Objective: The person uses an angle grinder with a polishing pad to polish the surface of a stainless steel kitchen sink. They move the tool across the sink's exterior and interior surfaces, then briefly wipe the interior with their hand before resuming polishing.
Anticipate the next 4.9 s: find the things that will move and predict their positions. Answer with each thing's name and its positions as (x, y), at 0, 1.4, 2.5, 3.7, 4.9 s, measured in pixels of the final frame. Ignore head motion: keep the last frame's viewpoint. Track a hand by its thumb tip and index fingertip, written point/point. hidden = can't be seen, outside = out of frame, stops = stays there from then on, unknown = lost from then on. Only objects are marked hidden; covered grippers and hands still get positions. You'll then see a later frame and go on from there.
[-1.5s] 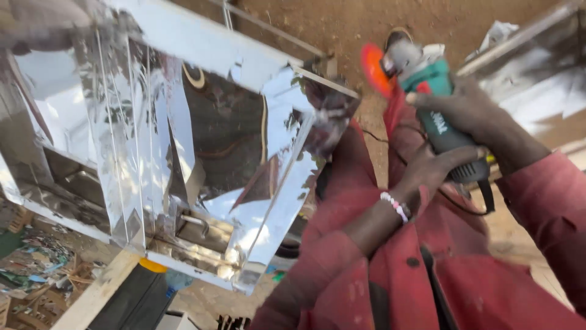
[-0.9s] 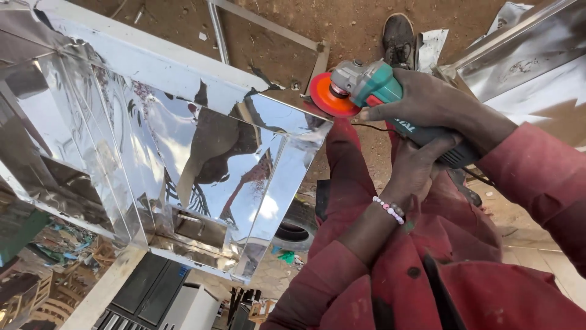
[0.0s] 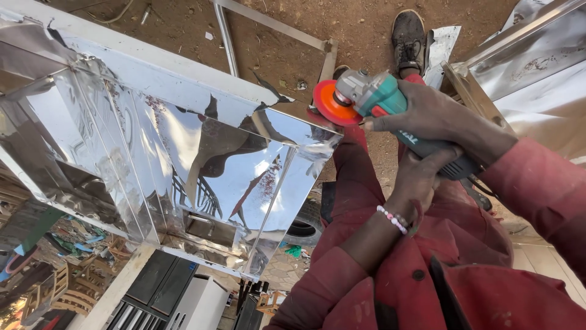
teal angle grinder with red polishing pad: (389, 108) (391, 123) (430, 143) (395, 231) (145, 202)
left hand: (465, 143)/(455, 138) (465, 160)/(443, 149) (451, 212)/(444, 187) (357, 255)/(362, 238) (189, 250)/(194, 228)
right hand: (364, 126)/(385, 109) (355, 141)/(380, 116) (418, 141)/(417, 134) (377, 241)/(378, 216) (133, 180)/(148, 201)

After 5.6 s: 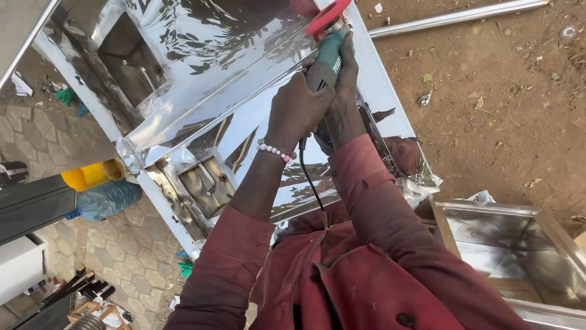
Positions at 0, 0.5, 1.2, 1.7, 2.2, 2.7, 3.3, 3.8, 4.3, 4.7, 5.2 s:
teal angle grinder with red polishing pad: (328, 55) (315, 65) (314, 55) (320, 59) (319, 58) (320, 69) (319, 186) (252, 224) (225, 223) (223, 214) (220, 227)
left hand: (327, 91)/(313, 91) (317, 106)/(293, 95) (313, 97)/(300, 100) (318, 101)/(304, 98) (317, 100)/(302, 96) (327, 110)/(312, 109) (348, 238)/(340, 222) (285, 261)/(289, 245) (249, 259)/(257, 252) (243, 250)/(252, 244) (231, 263)/(247, 252)
right hand: (348, 32)/(320, 39) (331, 50)/(303, 63) (334, 41)/(307, 44) (342, 42)/(311, 56) (341, 42)/(312, 60) (337, 51)/(315, 69) (312, 178)/(318, 179) (237, 231)/(252, 223) (221, 231)/(234, 215) (221, 219)/(233, 203) (216, 234)/(226, 224)

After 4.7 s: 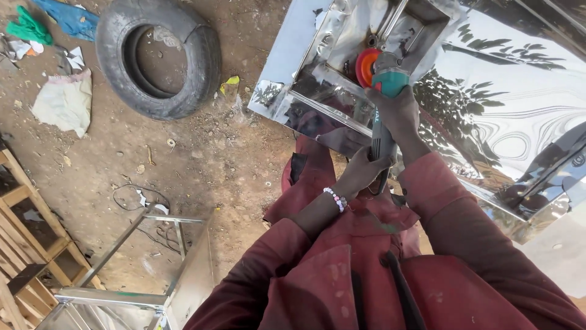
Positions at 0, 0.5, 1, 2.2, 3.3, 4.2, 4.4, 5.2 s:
teal angle grinder with red polishing pad: (388, 93) (405, 114) (424, 145) (433, 178) (450, 174) (451, 178) (450, 178) (459, 183)
left hand: (395, 162)/(385, 159) (409, 174)/(398, 169) (424, 199)/(408, 184) (347, 65)/(344, 65) (347, 77)/(345, 78) (350, 85)/(350, 84) (350, 89)/(351, 81) (341, 118)/(342, 109)
right hand: (369, 93)/(393, 92) (379, 112)/(396, 113) (403, 142)/(419, 140) (420, 173)/(424, 172) (439, 167)/(442, 164) (440, 171)/(443, 171) (439, 171)/(441, 171) (445, 175)/(451, 179)

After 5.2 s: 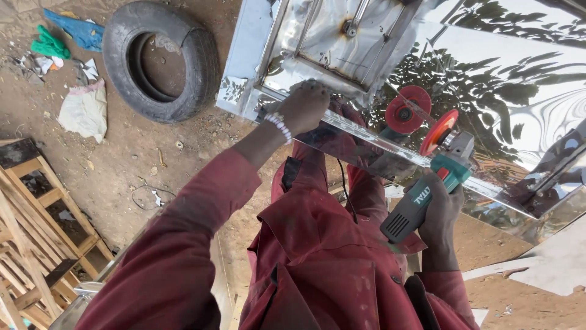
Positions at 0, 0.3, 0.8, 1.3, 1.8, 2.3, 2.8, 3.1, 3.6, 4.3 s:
teal angle grinder with red polishing pad: (440, 178) (431, 172) (415, 179) (437, 178) (433, 177) (437, 178) (433, 178) (428, 180) (438, 184) (438, 175)
left hand: (318, 112)/(319, 103) (314, 79)/(314, 84) (331, 56)/(329, 58) (325, 56)/(328, 57) (334, 59)/(339, 60) (336, 66)/(342, 63) (344, 59)/(346, 59) (344, 59)/(346, 61) (332, 86)/(334, 81) (251, 123)/(250, 128)
right hand: (423, 168)/(433, 173) (417, 168)/(424, 165) (403, 175)/(410, 172) (425, 174)/(434, 168) (420, 172)/(428, 169) (424, 173)/(432, 171) (420, 173)/(429, 171) (416, 175)/(423, 171) (416, 173)/(429, 178) (417, 165)/(430, 170)

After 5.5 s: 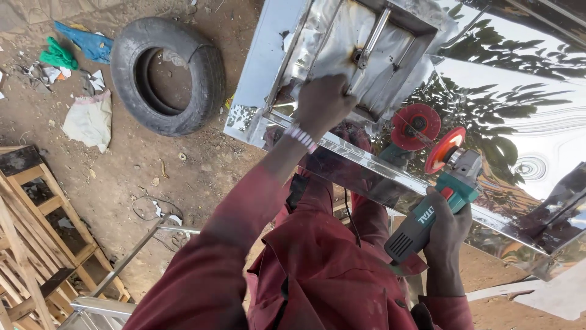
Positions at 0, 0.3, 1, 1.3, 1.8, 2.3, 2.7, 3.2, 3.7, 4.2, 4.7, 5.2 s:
teal angle grinder with red polishing pad: (444, 195) (431, 187) (400, 118) (415, 93) (417, 84) (413, 82) (418, 103) (452, 218) (507, 294) outside outside outside
left hand: (351, 99)/(343, 98) (221, 158)/(214, 174) (255, 188)/(252, 172) (252, 211)/(247, 199) (285, 226)/(278, 212) (284, 223)/(276, 209) (274, 220)/(271, 206) (266, 184)/(262, 161) (377, 254)/(365, 220) (432, 292)/(426, 261) (414, 281)/(415, 255) (381, 249)/(383, 221)
right hand: (424, 188)/(439, 189) (411, 179)/(423, 178) (389, 101)/(395, 110) (411, 78)/(407, 98) (405, 66)/(409, 82) (396, 68)/(402, 82) (407, 87)/(403, 102) (449, 204)/(440, 208) (512, 293)/(499, 278) outside/(530, 327) outside outside

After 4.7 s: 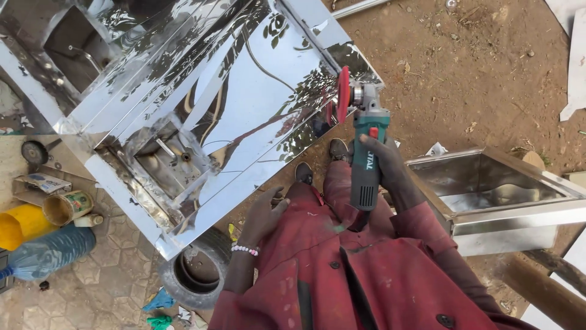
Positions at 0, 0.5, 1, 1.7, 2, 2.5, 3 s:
teal angle grinder with red polishing pad: (368, 139) (334, 173) (364, 169) (458, 137) (452, 137) (454, 144) (377, 172)
left hand: (288, 200)/(283, 187) (247, 212)/(244, 198) (256, 204)/(253, 190) (328, 189)/(318, 177) (326, 189)/(315, 179) (338, 178)/(328, 166) (297, 220)/(291, 205)
right hand: (354, 134)/(357, 135) (318, 168)/(325, 162) (352, 161)/(358, 159) (451, 133)/(445, 136) (444, 134)/(440, 136) (444, 143)/(443, 141) (361, 175)/(367, 169)

